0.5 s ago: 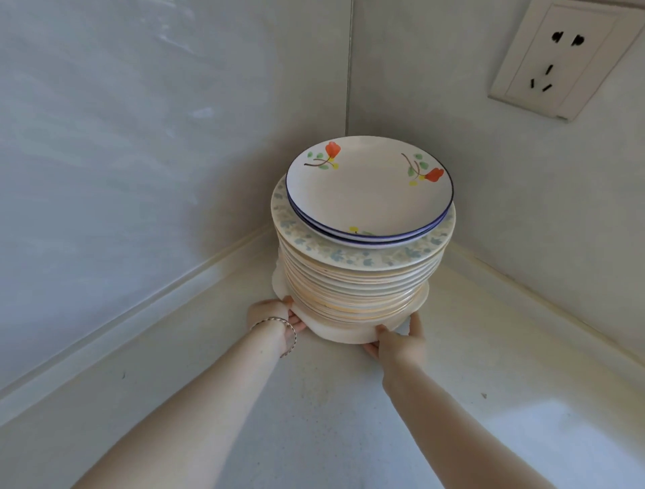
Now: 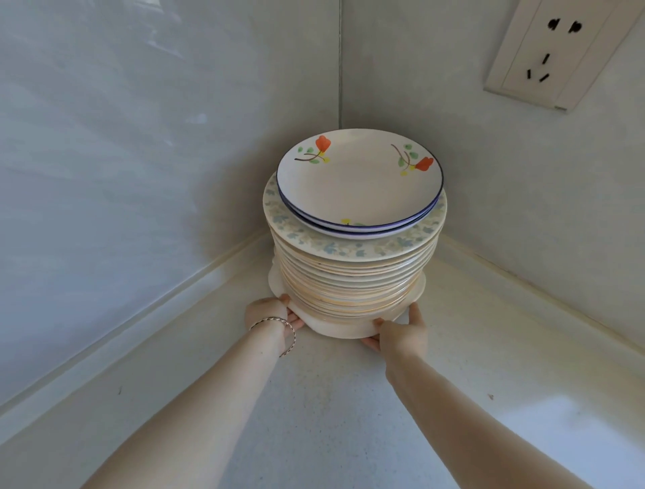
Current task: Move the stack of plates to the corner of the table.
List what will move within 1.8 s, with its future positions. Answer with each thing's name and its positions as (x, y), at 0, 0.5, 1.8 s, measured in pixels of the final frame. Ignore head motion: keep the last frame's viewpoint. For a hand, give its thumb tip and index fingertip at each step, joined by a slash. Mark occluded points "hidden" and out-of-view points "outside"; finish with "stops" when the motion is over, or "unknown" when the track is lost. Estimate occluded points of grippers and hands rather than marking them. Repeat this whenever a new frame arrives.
left hand: (291, 299)/(292, 300) (273, 284)/(286, 296) (280, 189)/(280, 218)
right hand: (374, 323)/(406, 295) (410, 294)/(410, 288) (425, 189)/(418, 213)

